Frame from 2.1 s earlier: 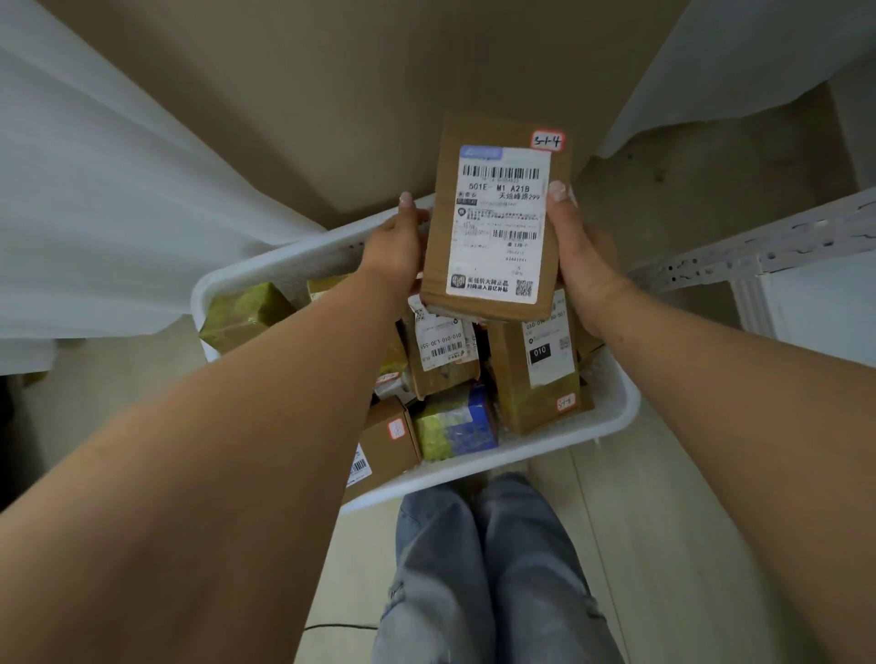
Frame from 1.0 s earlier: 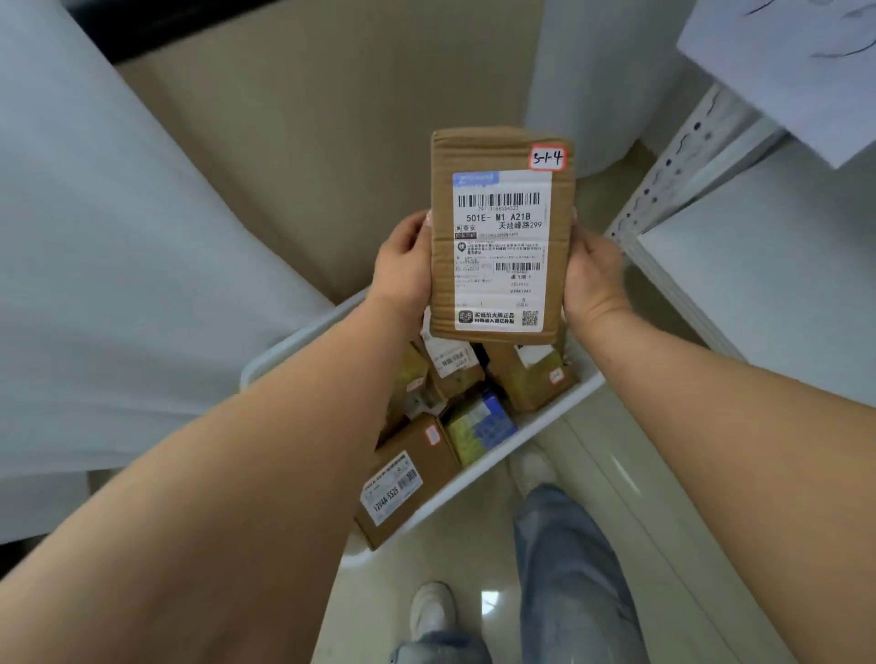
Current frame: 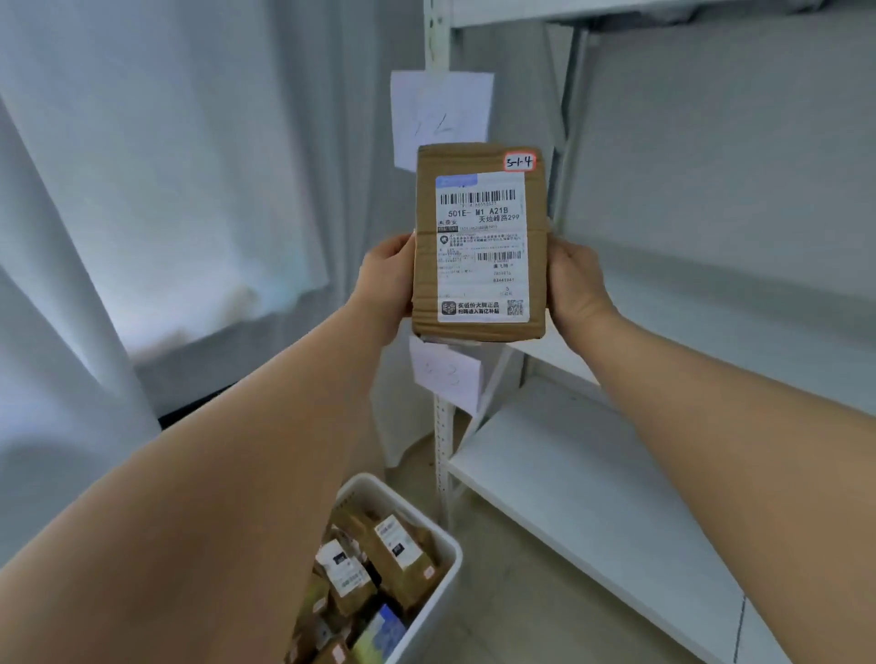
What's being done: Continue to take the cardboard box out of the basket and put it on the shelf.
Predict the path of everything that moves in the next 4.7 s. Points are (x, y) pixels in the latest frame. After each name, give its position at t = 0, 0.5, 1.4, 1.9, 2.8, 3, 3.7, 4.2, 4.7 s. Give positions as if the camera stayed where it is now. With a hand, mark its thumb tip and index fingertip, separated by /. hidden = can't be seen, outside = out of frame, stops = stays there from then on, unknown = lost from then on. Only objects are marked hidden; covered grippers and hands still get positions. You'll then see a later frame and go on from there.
brown cardboard box labeled 3-1-4: (480, 242) outside outside outside outside stops
left hand: (429, 241)/(440, 249) outside outside outside outside outside (220, 320)/(216, 308) (304, 464)/(293, 447) (368, 554)/(357, 539)
right hand: (534, 226)/(511, 266) outside outside outside outside outside (246, 317)/(258, 303) (316, 455)/(311, 432) (402, 549)/(399, 524)

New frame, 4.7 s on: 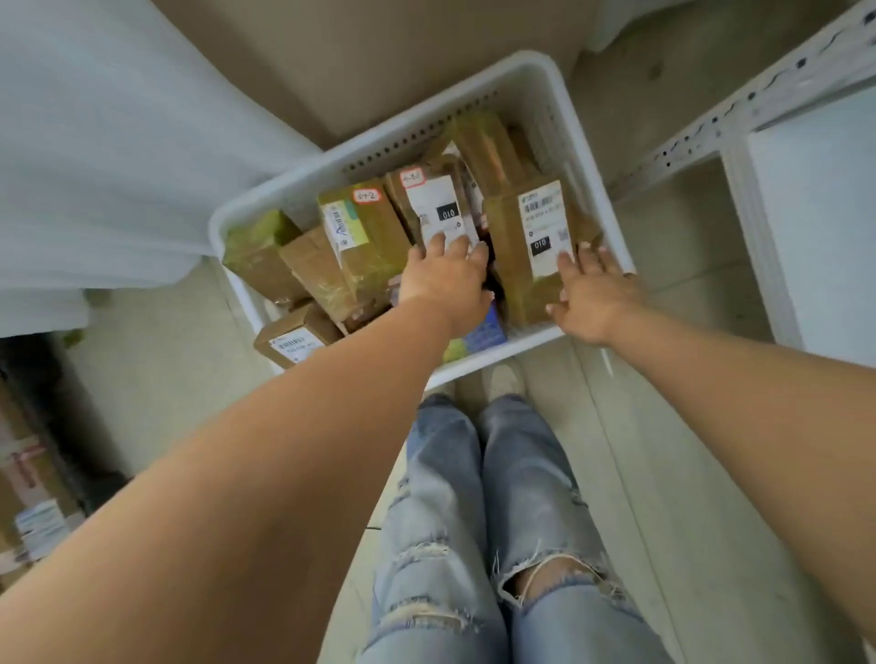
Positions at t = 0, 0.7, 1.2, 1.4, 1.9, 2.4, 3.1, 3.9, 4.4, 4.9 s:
flat brown cardboard box labeled 3-1-6: (531, 251) (535, 246) (535, 250) (529, 241) (540, 175) (594, 69) hidden hidden hidden hidden
left hand: (488, 286)/(479, 238) (517, 279)/(483, 236) (503, 262)/(495, 243) (491, 246)/(490, 230) (476, 156)/(486, 166) outside/(420, 72) unknown
right hand: (549, 300)/(563, 244) (587, 292)/(588, 264) (579, 279)/(573, 267) (579, 271)/(571, 258) (597, 136)/(580, 150) outside unknown

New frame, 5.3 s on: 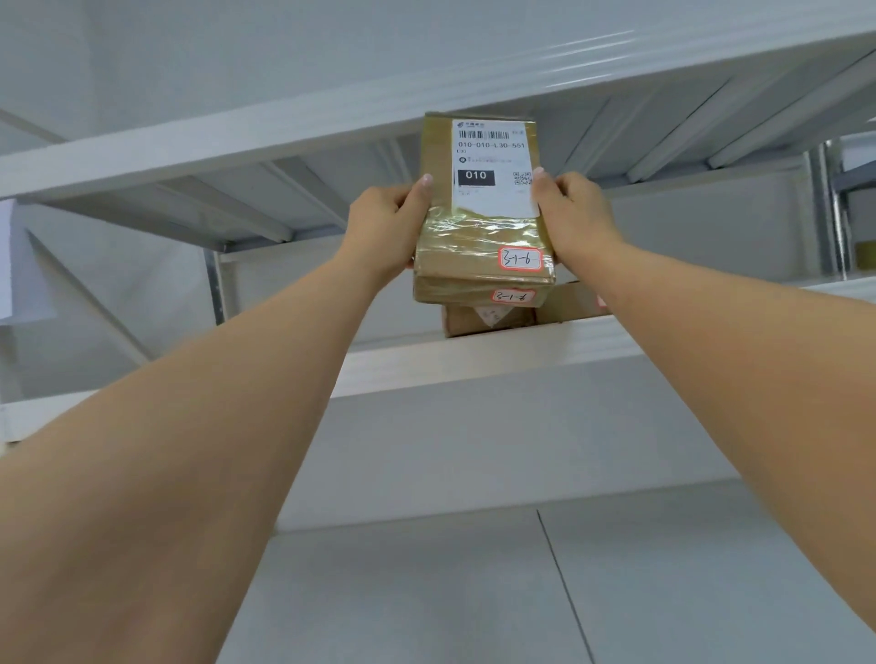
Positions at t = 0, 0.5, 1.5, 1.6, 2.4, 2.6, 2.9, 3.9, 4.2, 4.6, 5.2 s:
flat brown cardboard box labeled 3-1-6: (483, 209) (705, 192) (697, 279) (697, 279) (702, 270) hidden hidden hidden hidden hidden hidden
left hand: (426, 178)/(414, 232) (626, 167)/(617, 218) (617, 249)/(606, 266) (620, 247)/(608, 263) (407, 249)/(380, 275) (216, 307)/(184, 330) outside outside unknown
right hand: (540, 164)/(536, 195) (707, 166)/(695, 186) (710, 265)/(720, 265) (708, 258)/(715, 262) (454, 244)/(444, 246) (279, 314)/(275, 313) outside outside outside unknown

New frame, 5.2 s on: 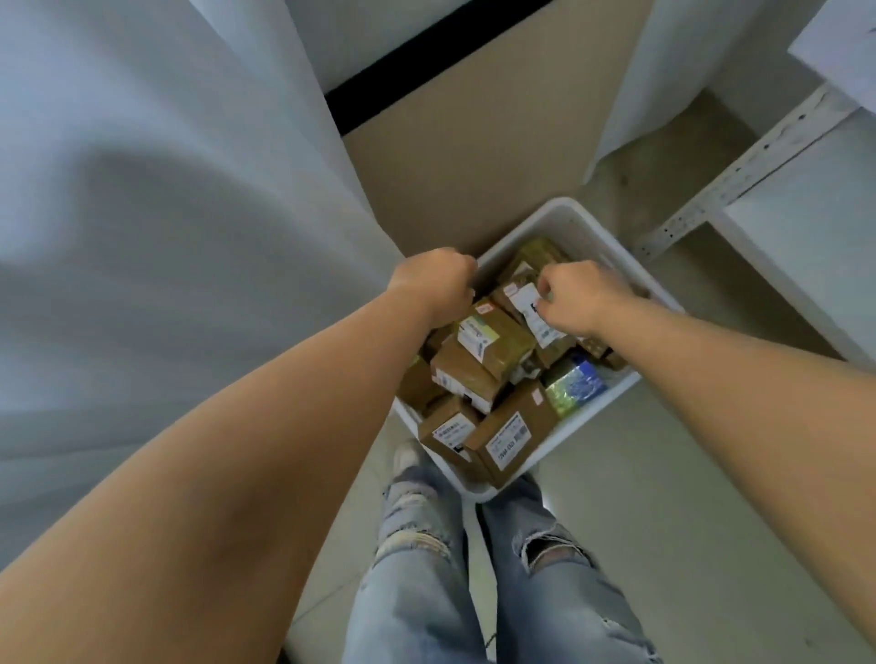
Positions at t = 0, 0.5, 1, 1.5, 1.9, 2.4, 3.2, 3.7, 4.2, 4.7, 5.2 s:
left hand: (468, 280)/(467, 275) (469, 328)/(458, 316) (461, 310)/(461, 319) (460, 306)/(461, 319) (453, 286)/(458, 297) (464, 304)/(472, 326) (453, 297)/(454, 358) unknown
right hand: (534, 298)/(542, 292) (501, 342)/(522, 331) (504, 329)/(524, 326) (502, 326)/(513, 336) (513, 314)/(513, 329) (516, 317)/(510, 332) (561, 327)/(531, 334) unknown

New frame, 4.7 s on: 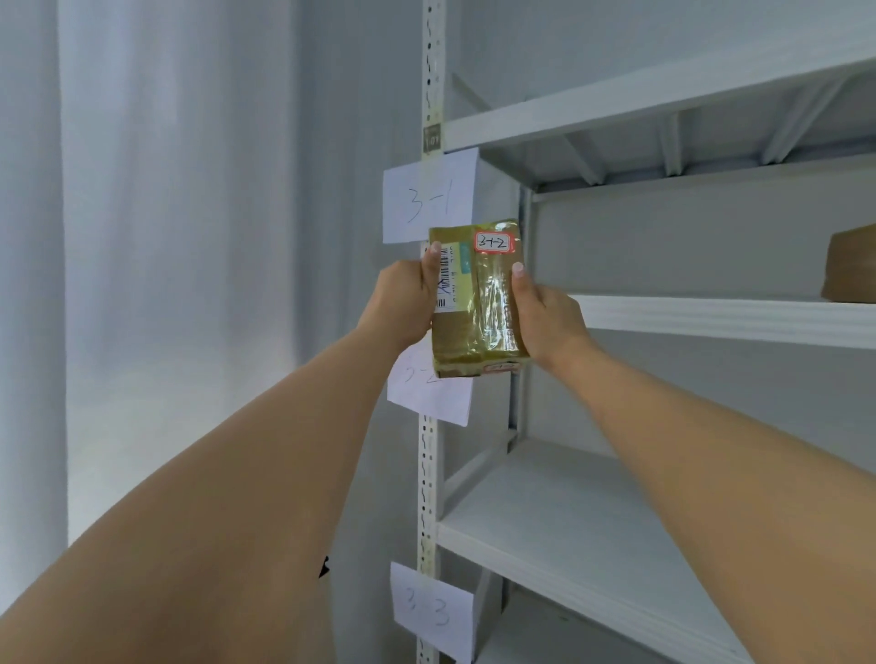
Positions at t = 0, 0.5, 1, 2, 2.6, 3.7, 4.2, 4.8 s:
small yellow-taped box labeled 3-1-2: (478, 298) (559, 273) (643, 235) (631, 278) (626, 276) hidden hidden hidden
left hand: (437, 245)/(436, 301) (529, 226)/(524, 268) (609, 191)/(610, 231) (597, 236)/(593, 264) (562, 249)/(556, 274) outside outside outside
right hand: (515, 262)/(500, 310) (591, 240)/(584, 280) (674, 214)/(675, 230) (675, 249)/(675, 283) (651, 228)/(654, 239) outside outside outside

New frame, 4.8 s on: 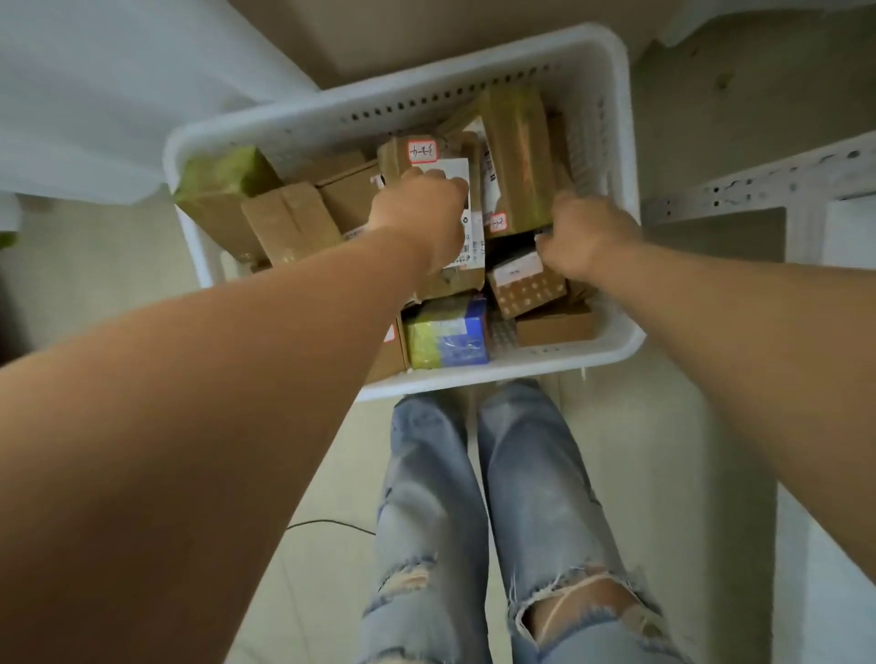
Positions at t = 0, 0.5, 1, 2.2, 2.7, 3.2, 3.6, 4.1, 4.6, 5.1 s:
brown taped cardboard box labeled 3-2-3: (508, 160) (504, 153) (536, 154) (532, 62) (694, 43) hidden hidden hidden hidden hidden
left hand: (447, 214)/(450, 187) (451, 208)/(459, 186) (457, 206)/(457, 186) outside/(479, 56) outside/(625, 14) unknown
right hand: (540, 232)/(558, 212) (493, 217)/(552, 167) (532, 207)/(588, 183) outside/(539, 28) outside/(714, 22) unknown

